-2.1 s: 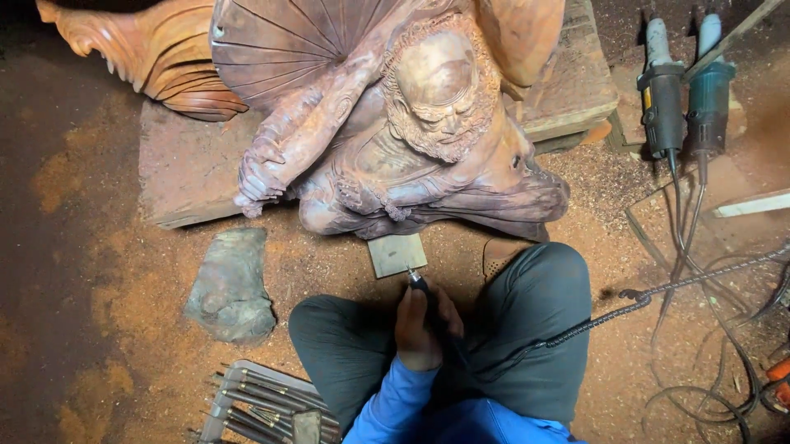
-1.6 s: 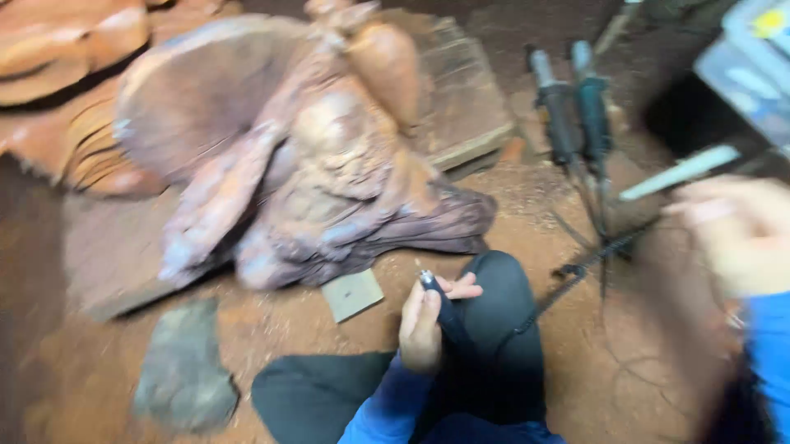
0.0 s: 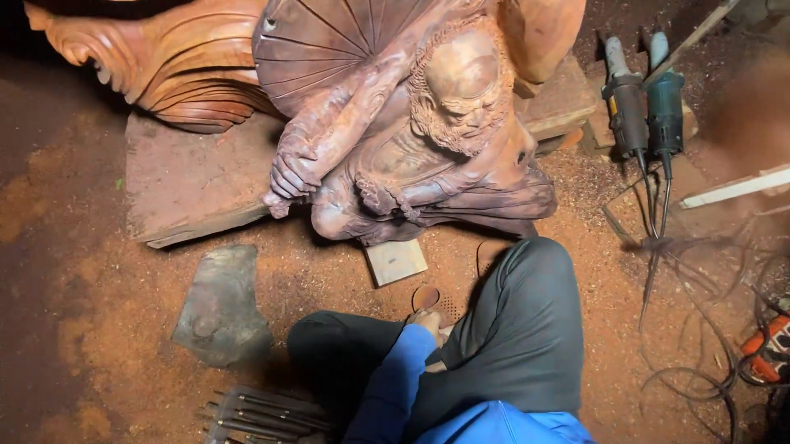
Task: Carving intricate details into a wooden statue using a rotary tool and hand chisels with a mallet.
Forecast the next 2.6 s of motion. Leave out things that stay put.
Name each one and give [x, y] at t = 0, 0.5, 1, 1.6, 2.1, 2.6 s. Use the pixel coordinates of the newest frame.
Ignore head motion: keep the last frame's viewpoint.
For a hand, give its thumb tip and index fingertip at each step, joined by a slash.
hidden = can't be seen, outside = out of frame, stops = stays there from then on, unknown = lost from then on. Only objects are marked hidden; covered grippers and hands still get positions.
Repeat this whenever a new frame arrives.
wooden mallet: outside outside outside outside [416, 322] [447, 319]
left hand: [446, 334]/[440, 321] [364, 365]/[374, 376] outside outside outside outside

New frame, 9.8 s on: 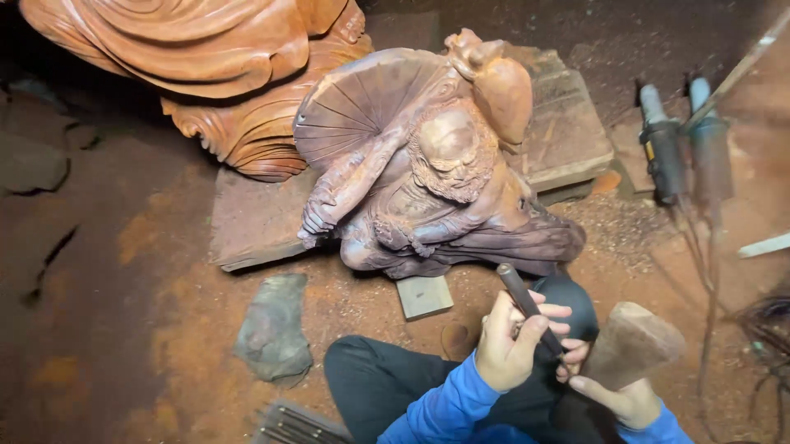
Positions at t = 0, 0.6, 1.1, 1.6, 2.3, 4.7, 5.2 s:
wooden mallet: [621, 355] [616, 340] [607, 359] [599, 366] [472, 371] hidden hidden
long dark-handled chisel: [530, 312] [430, 277] [356, 217] [381, 234] [417, 248] [416, 265] [468, 272]
left hand: [542, 317]/[539, 305] [486, 300]/[475, 289] [442, 185]/[429, 182] [457, 185]/[444, 186] [481, 188]/[474, 186] [464, 190]/[448, 193] [486, 189]/[475, 189]
right hand: [573, 382]/[565, 358] [569, 371]/[567, 372] [561, 384]/[561, 373] [559, 391]/[556, 357] [493, 422]/[501, 346] [505, 428]/[479, 403] unknown

